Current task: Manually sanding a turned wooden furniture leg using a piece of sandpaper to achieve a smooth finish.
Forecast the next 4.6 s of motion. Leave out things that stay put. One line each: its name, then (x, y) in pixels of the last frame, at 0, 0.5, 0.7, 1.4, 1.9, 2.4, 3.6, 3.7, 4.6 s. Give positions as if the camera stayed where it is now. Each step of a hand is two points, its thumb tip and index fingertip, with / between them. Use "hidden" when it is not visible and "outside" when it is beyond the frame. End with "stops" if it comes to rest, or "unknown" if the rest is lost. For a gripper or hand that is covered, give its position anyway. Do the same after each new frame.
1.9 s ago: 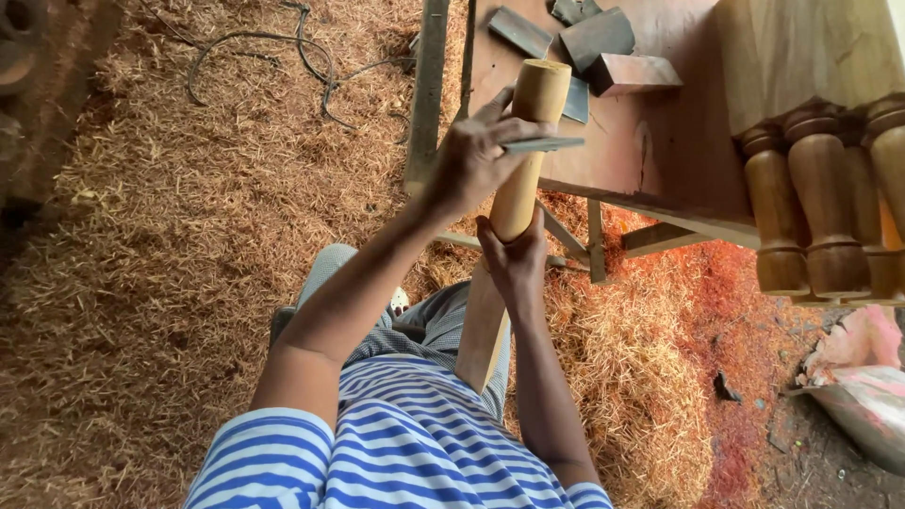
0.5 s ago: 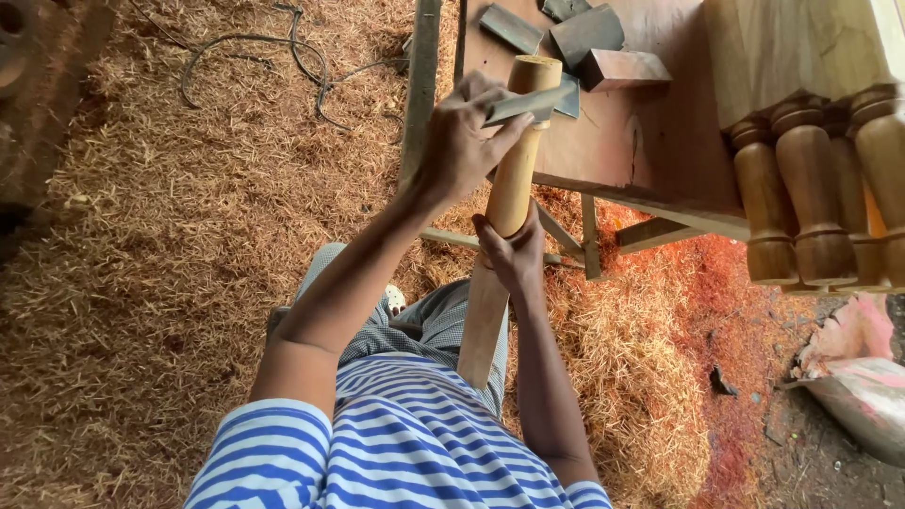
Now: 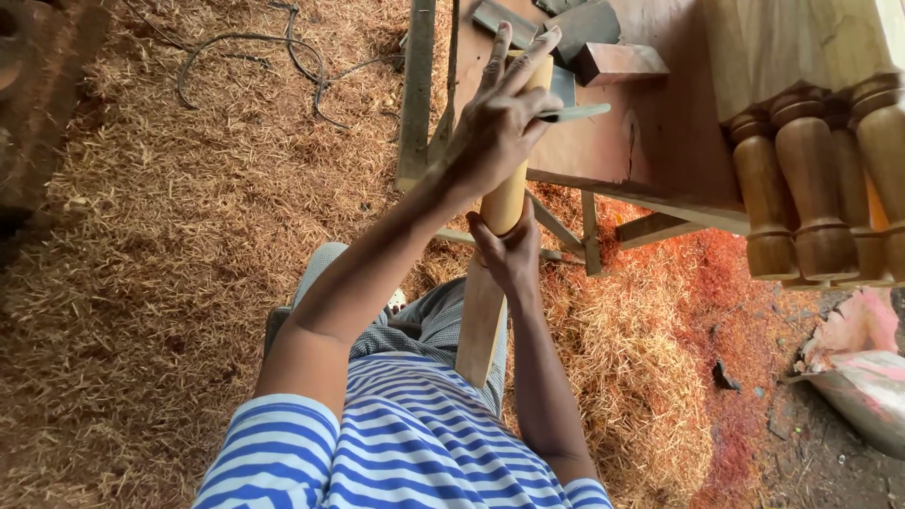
folded grey sandpaper piece: (568, 113) (537, 121) (568, 121) (564, 120) (545, 118) (532, 112) (444, 75) (474, 87) (502, 111)
left hand: (550, 116)/(550, 108) (530, 123)/(526, 124) (550, 120)/(548, 106) (546, 118)/(544, 112) (538, 124)/(523, 118) (518, 119)/(510, 114) (454, 93)/(452, 76) (481, 103)/(481, 95) (511, 122)/(511, 117)

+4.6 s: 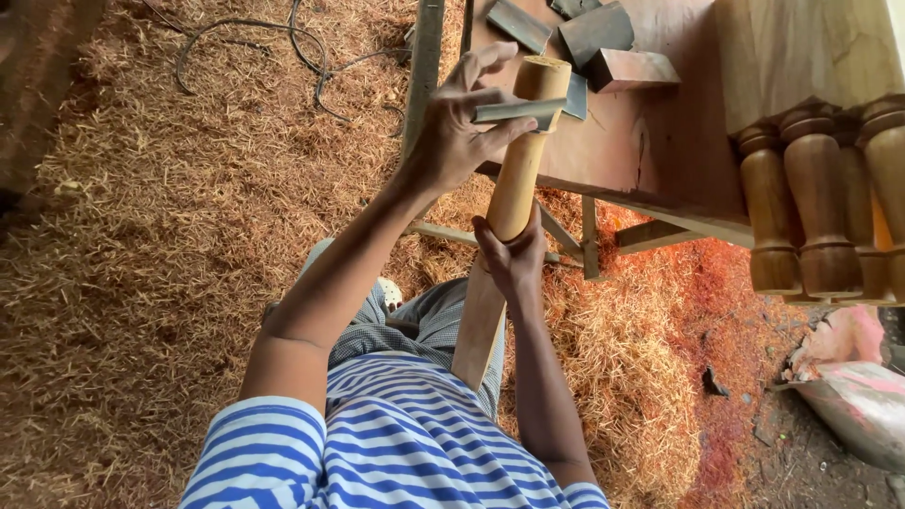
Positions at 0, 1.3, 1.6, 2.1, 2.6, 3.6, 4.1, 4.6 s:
turned light wooden furniture leg: (508, 218) (518, 228) (512, 226) (512, 218) (536, 215) (529, 220) stops
folded grey sandpaper piece: (519, 113) (593, 116) (586, 117) (558, 115) (583, 113) (550, 130) (612, 132) (550, 134)
left hand: (528, 125)/(528, 119) (579, 127)/(562, 123) (567, 130)/(563, 114) (557, 119)/(549, 119) (582, 128)/(575, 122) (556, 141)/(567, 128) (573, 115)/(577, 113) (553, 141)/(558, 132)
right hand: (474, 219)/(508, 196) (486, 233)/(510, 215) (479, 228)/(505, 211) (481, 217)/(503, 202) (506, 214)/(526, 202) (501, 227)/(520, 207) (496, 225)/(527, 200) (488, 222)/(517, 201)

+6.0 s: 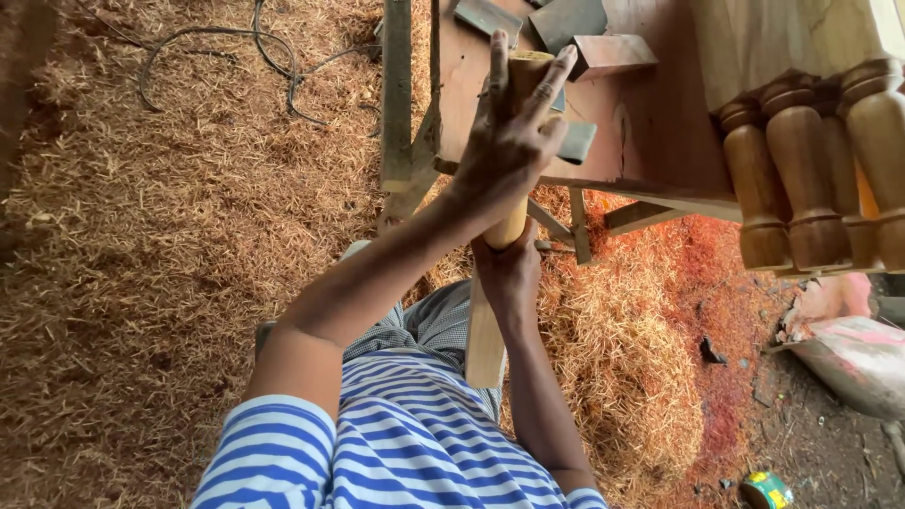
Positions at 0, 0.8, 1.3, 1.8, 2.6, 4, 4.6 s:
folded grey sandpaper piece: (573, 140) (505, 151) (563, 141) (497, 153) (525, 151) (501, 144) (564, 126)
left hand: (543, 121)/(550, 119) (512, 144)/(519, 137) (531, 138)/(550, 118) (509, 143)/(515, 138) (528, 146)/(534, 145) (506, 148)/(514, 134) (544, 120)/(549, 92)
right hand: (473, 232)/(511, 222) (467, 236)/(500, 217) (472, 237)/(504, 222) (468, 238)/(504, 217) (472, 241)/(501, 213) (482, 234)/(494, 213) (465, 235)/(490, 210)

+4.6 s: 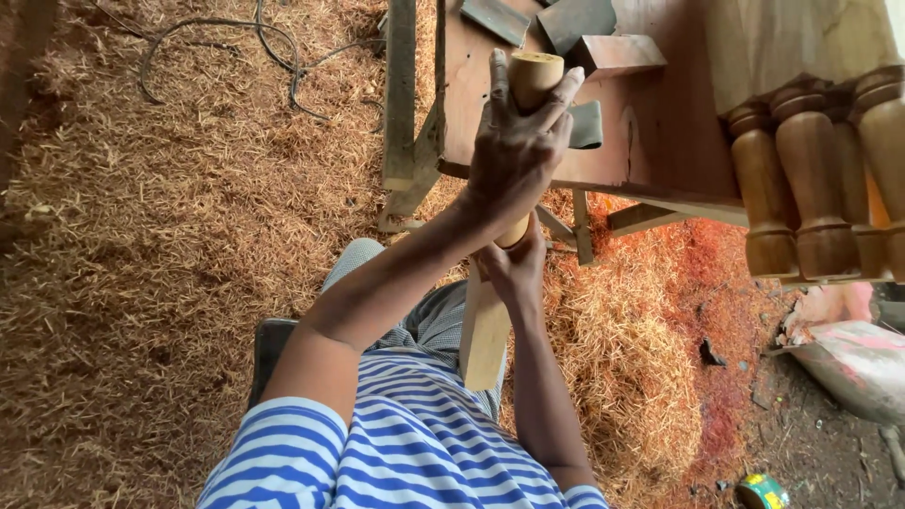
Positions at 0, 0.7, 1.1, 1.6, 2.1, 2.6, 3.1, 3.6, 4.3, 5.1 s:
folded grey sandpaper piece: (580, 126) (551, 147) (576, 129) (519, 140) (578, 126) (525, 144) (570, 133) (491, 108) (570, 115) (581, 123)
left hand: (559, 119)/(566, 91) (534, 141)/(548, 130) (547, 129)/(560, 98) (528, 145)/(538, 135) (536, 125)/(553, 107) (525, 146)/(539, 136) (532, 140)/(544, 117) (499, 114)/(498, 122) (544, 123)/(548, 107) (561, 116)/(559, 110)

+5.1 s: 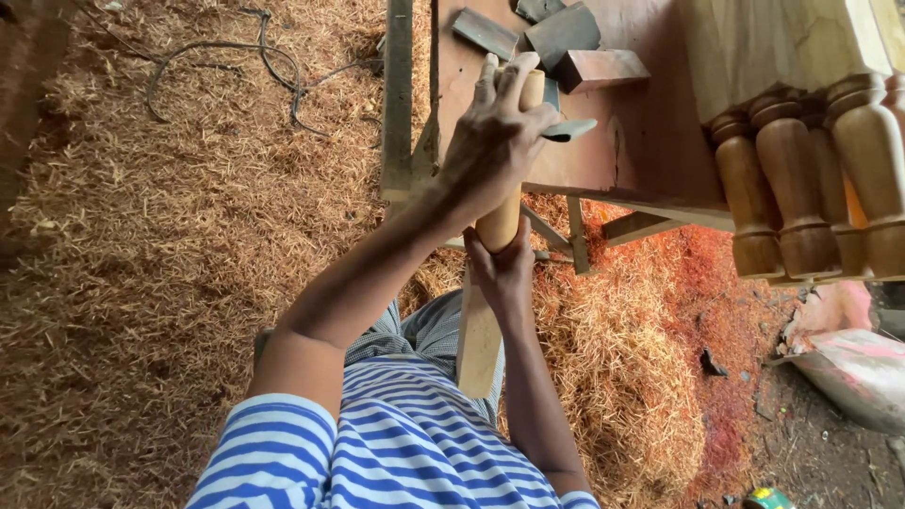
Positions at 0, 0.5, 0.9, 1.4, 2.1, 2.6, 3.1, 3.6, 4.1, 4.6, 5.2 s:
folded grey sandpaper piece: (566, 130) (504, 84) (501, 116) (573, 121) (554, 137) (516, 134) (571, 121) (513, 114) (498, 145) (493, 139) (556, 138)
left hand: (546, 124)/(543, 118) (518, 103)/(529, 54) (513, 130)/(504, 136) (541, 112)/(541, 106) (549, 140)/(550, 127) (519, 130)/(528, 120) (552, 117)/(554, 105) (515, 132)/(518, 76) (505, 166)/(508, 146) (505, 149)/(500, 134) (536, 131)/(548, 116)
right hand: (468, 234)/(493, 217) (476, 236)/(494, 225) (474, 237)/(500, 214) (471, 239)/(506, 224) (474, 236)/(517, 229) (478, 239)/(506, 215) (470, 232)/(511, 225) (479, 237)/(493, 219) (474, 234)/(498, 213) (473, 233)/(500, 213) (468, 240)/(505, 229)

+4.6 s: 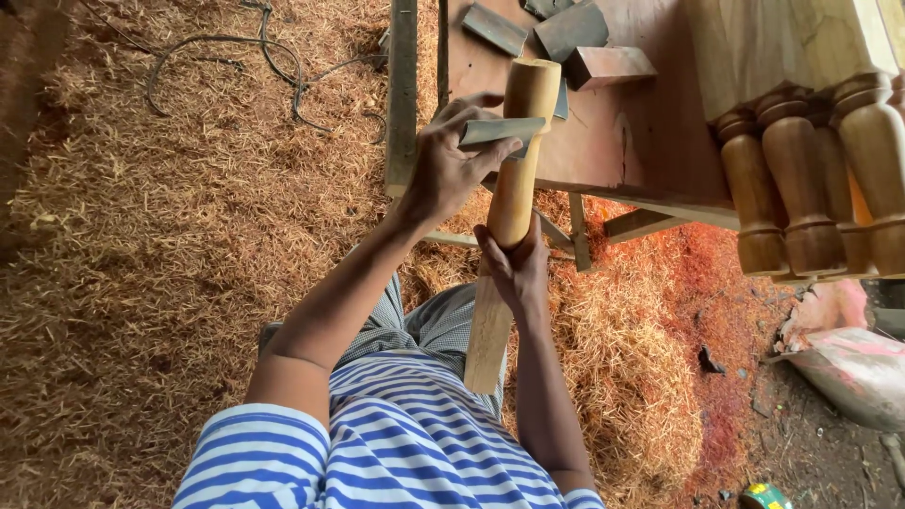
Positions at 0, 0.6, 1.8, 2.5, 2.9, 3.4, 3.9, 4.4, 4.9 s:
turned light wooden furniture leg: (508, 223) (505, 228) (502, 229) (498, 231) (504, 229) (504, 231) (509, 228) (541, 234) (541, 239)
folded grey sandpaper piece: (502, 133) (565, 133) (543, 144) (559, 132) (502, 140) (568, 135) (459, 95) (516, 91) (507, 95)
left hand: (513, 143)/(509, 128) (544, 126)/(557, 111) (540, 147)/(548, 130) (544, 115)/(538, 111) (513, 144)/(520, 144) (537, 120)/(541, 110) (474, 102)/(483, 96) (531, 107)/(514, 21) (603, 166)/(605, 84)
right hand: (479, 228)/(506, 208) (474, 234)/(511, 224) (471, 237)/(509, 227) (472, 247)/(514, 231) (472, 239)/(513, 221) (477, 249)/(517, 230) (487, 245)/(499, 222) (522, 251)/(532, 228) (522, 260)/(531, 230)

